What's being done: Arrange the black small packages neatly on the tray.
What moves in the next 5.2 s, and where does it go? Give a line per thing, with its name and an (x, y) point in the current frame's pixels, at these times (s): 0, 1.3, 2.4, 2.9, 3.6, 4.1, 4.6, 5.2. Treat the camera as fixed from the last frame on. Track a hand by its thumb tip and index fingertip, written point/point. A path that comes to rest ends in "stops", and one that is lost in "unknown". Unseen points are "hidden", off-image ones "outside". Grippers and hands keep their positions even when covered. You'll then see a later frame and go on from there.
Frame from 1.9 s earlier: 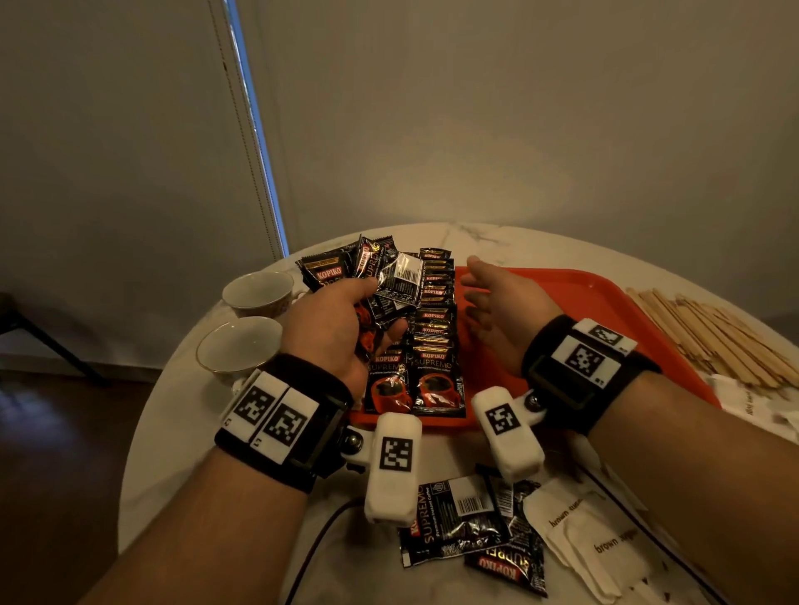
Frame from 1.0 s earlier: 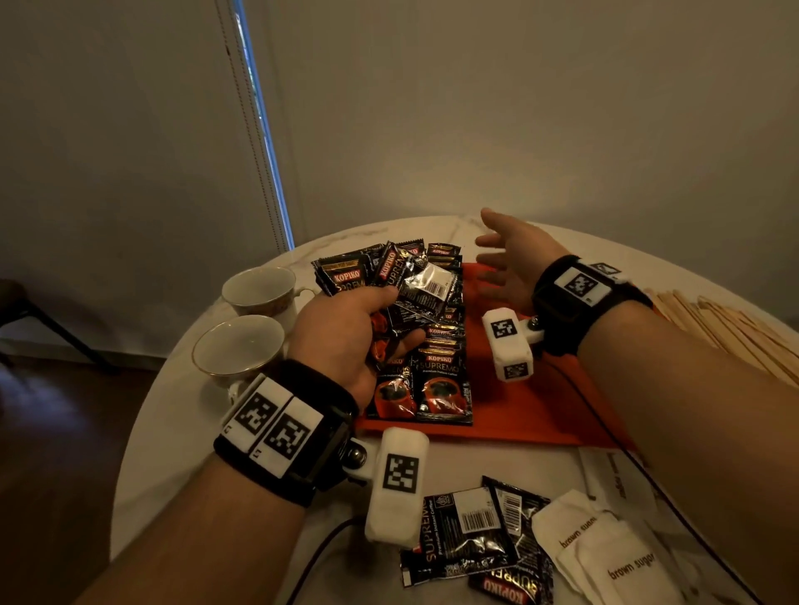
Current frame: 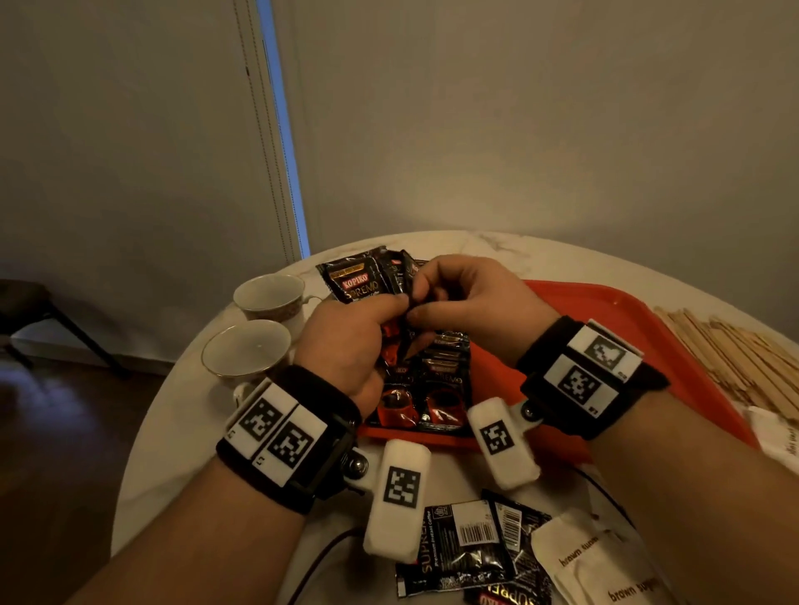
bunch of black coffee sachets: (366, 279) (372, 281) (397, 247) (423, 216) (419, 239) (403, 228) (401, 226) (430, 250)
black Kopiko coffee sachet: (412, 297) (493, 284) hidden hidden hidden hidden hidden hidden
black Kopiko coffee sachet: hidden (399, 286) (437, 252) (484, 239) (468, 249) (495, 284) (485, 293) (492, 286)
left hand: (404, 300)/(408, 286) (401, 302)/(394, 290) (435, 272)/(428, 262) (464, 231)/(453, 235) (454, 265)/(448, 251) (428, 245)/(435, 244) (425, 250)/(426, 238) (448, 263)/(455, 255)
right hand: (416, 316)/(420, 304) (501, 288)/(509, 287) (449, 257)/(453, 259) (484, 238)/(476, 239) (475, 261)/(470, 257) (509, 287)/(510, 288) (496, 292)/(505, 297) (470, 241)/(475, 238)

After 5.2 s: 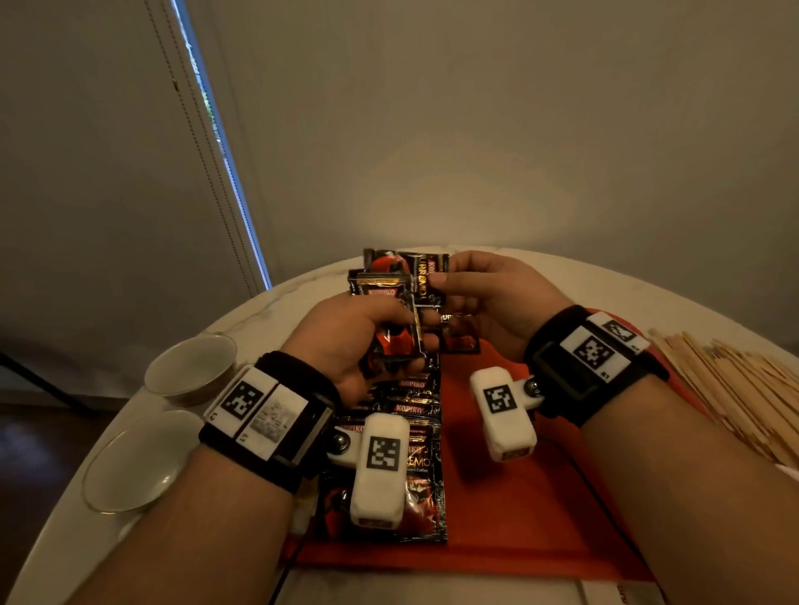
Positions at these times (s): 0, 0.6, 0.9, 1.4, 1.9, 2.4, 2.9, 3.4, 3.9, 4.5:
bunch of black coffee sachets: (385, 297) (369, 278) (359, 282) (343, 276) (346, 275) (367, 285) (354, 277) (368, 286) (352, 279) (351, 279)
black Kopiko coffee sachet: (412, 271) (433, 301) (434, 288) (469, 339) (459, 343) (457, 348) (457, 348) hidden hidden hidden
black Kopiko coffee sachet: hidden hidden hidden hidden hidden (380, 296) (403, 295) (429, 314) (462, 343) (459, 346)
left hand: (406, 313)/(415, 300) (415, 303)/(408, 293) (407, 292)/(399, 290) (377, 303)/(383, 284) (377, 302)/(382, 272) (401, 296)/(388, 297) (396, 262)/(393, 278) (425, 308)/(412, 302) (376, 301)/(368, 290) (393, 290)/(382, 293)
right hand: (431, 283)/(438, 277) (446, 278)/(442, 276) (446, 279)/(447, 261) (473, 317)/(485, 324) (479, 326)/(479, 324) (480, 297)/(482, 306) (429, 319)/(432, 305) (436, 289)/(432, 280) (480, 331)/(481, 330) (462, 282)/(467, 291)

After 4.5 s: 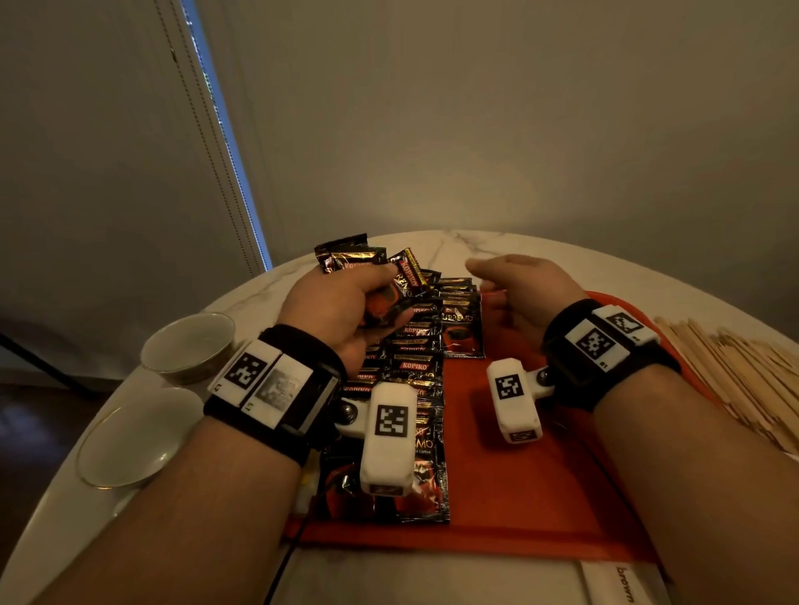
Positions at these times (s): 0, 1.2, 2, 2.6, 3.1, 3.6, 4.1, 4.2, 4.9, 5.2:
bunch of black coffee sachets: (353, 257) (355, 254) (359, 254) (386, 264) (372, 263) (369, 262) hidden hidden hidden hidden
black Kopiko coffee sachet: (395, 284) (467, 329) (466, 342) (466, 342) hidden hidden hidden hidden hidden hidden
black Kopiko coffee sachet: hidden hidden (377, 278) (430, 282) (468, 345) (466, 350) (466, 357) (466, 357) (466, 357) hidden
black Kopiko coffee sachet: hidden hidden hidden hidden hidden hidden (413, 285) (422, 290) (452, 288) (473, 360)
left hand: (396, 269)/(385, 272) (393, 272)/(387, 271) (389, 274)/(384, 267) (431, 296)/(420, 270) (393, 286)/(383, 278) (389, 284)/(380, 277) (420, 302)/(423, 281) (428, 308)/(428, 289) (446, 317)/(439, 244) (406, 282)/(402, 245)
right hand: (466, 264)/(471, 273) (482, 307)/(481, 308) (472, 290)/(475, 289) (450, 262)/(450, 258) (485, 321)/(482, 313) (480, 333)/(483, 323) (442, 265)/(444, 268) (440, 278)/(445, 274) (470, 270)/(463, 265) (475, 328)/(478, 324)

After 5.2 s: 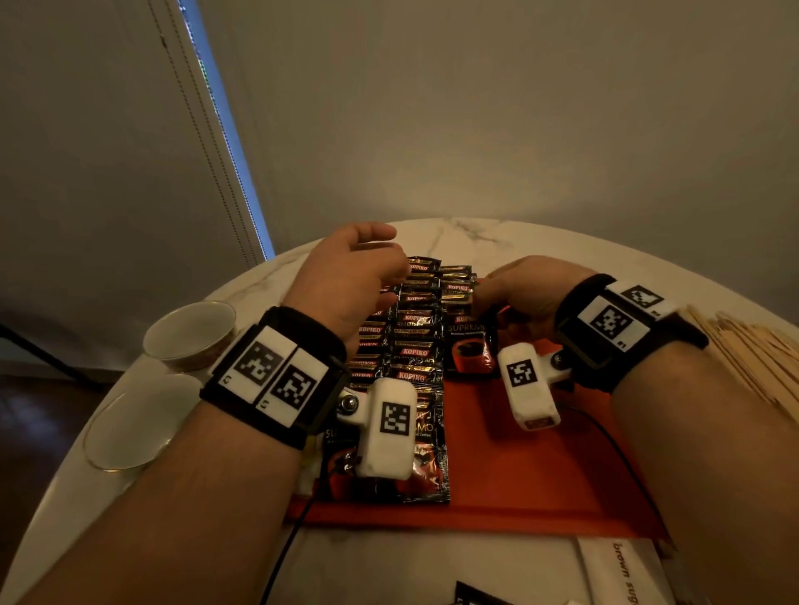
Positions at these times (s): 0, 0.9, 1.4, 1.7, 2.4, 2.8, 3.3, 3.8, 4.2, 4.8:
black Kopiko coffee sachet: (477, 595) (477, 595) (477, 595) (477, 595) (477, 595) (478, 590) (437, 560) (420, 563) hidden hidden
left hand: (404, 269)/(400, 232) (394, 263)/(393, 241) (393, 262)/(394, 242) (393, 263)/(395, 241) outside/(469, 556) outside outside outside outside outside/(344, 589)
right hand: (473, 315)/(477, 312) (473, 308)/(483, 312) (482, 277)/(489, 292) (484, 256)/(485, 279) (394, 407)/(383, 411) outside outside outside outside outside/(318, 602)

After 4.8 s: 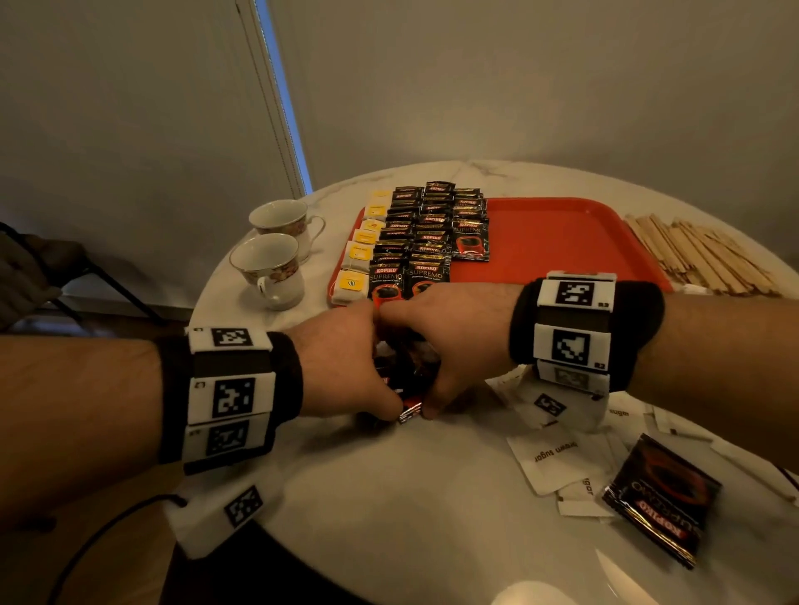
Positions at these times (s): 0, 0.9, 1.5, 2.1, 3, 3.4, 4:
black Kopiko Supremo sachet: (663, 498) (663, 498) (663, 498) (685, 517) hidden hidden hidden
stack of black coffee sachets: (406, 371) (417, 257) (498, 260) (539, 239) (495, 196) (444, 207) (425, 204)
black coffee sachet: hidden (388, 394) (391, 429) (413, 319) (440, 185) hidden hidden
left hand: (399, 408)/(386, 335) (412, 272)/(387, 232) (425, 449)/(411, 392) (690, 559)/(701, 510) (413, 179)/(428, 175) (429, 205)/(441, 186) (411, 197)/(408, 187)
right hand: (413, 413)/(373, 335) (418, 301)/(416, 285) (488, 293)/(483, 272) (526, 271)/(521, 251) (475, 221)/(467, 195) (439, 237)/(431, 211) (441, 196)/(437, 185)

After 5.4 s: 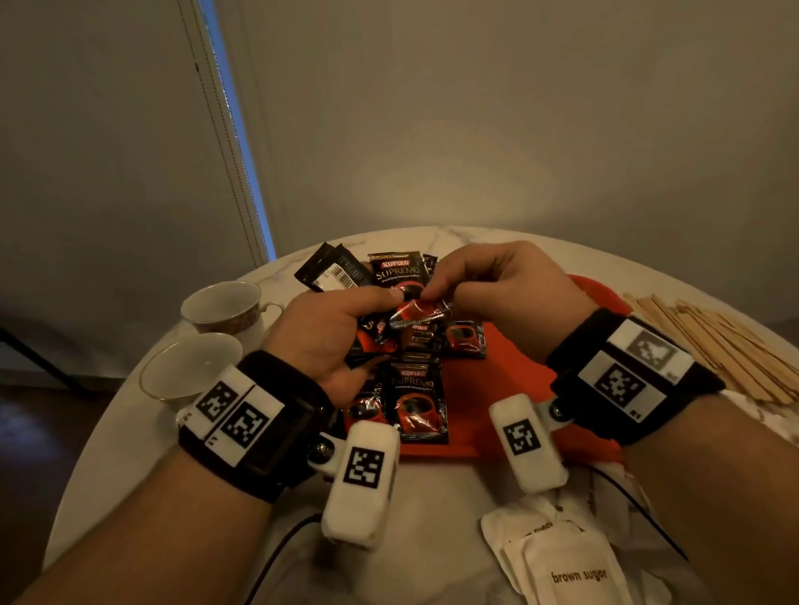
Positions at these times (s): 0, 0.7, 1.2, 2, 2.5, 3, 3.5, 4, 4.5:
stack of black coffee sachets: (346, 286) (349, 298) (357, 302) (360, 309) (361, 294) (356, 304) (359, 304) (399, 354) (381, 340)
black Kopiko coffee sachet: (407, 288) (466, 332) (466, 355) (466, 355) (466, 355) hidden hidden hidden hidden
black Kopiko coffee sachet: hidden (371, 319) (376, 325) (425, 268) (432, 334) (473, 355) (467, 366) hidden hidden
black Kopiko coffee sachet: hidden hidden hidden hidden (347, 270) (338, 273) (343, 273) (414, 314) (441, 332)
left hand: (404, 296)/(406, 286) (376, 280)/(384, 285) (378, 293)/(385, 284) (389, 256)/(397, 288) (419, 315)/(413, 301) (393, 292)/(391, 295) (395, 296)/(397, 299) (453, 355)/(458, 321) (420, 298)/(418, 299)
right hand: (451, 298)/(426, 293) (491, 332)/(493, 328) (481, 335)/(488, 330) (446, 286)/(454, 276) (454, 321)/(453, 299) (500, 350)/(497, 341) (491, 351)/(487, 346) (441, 322)/(441, 327) (468, 323)/(453, 313)

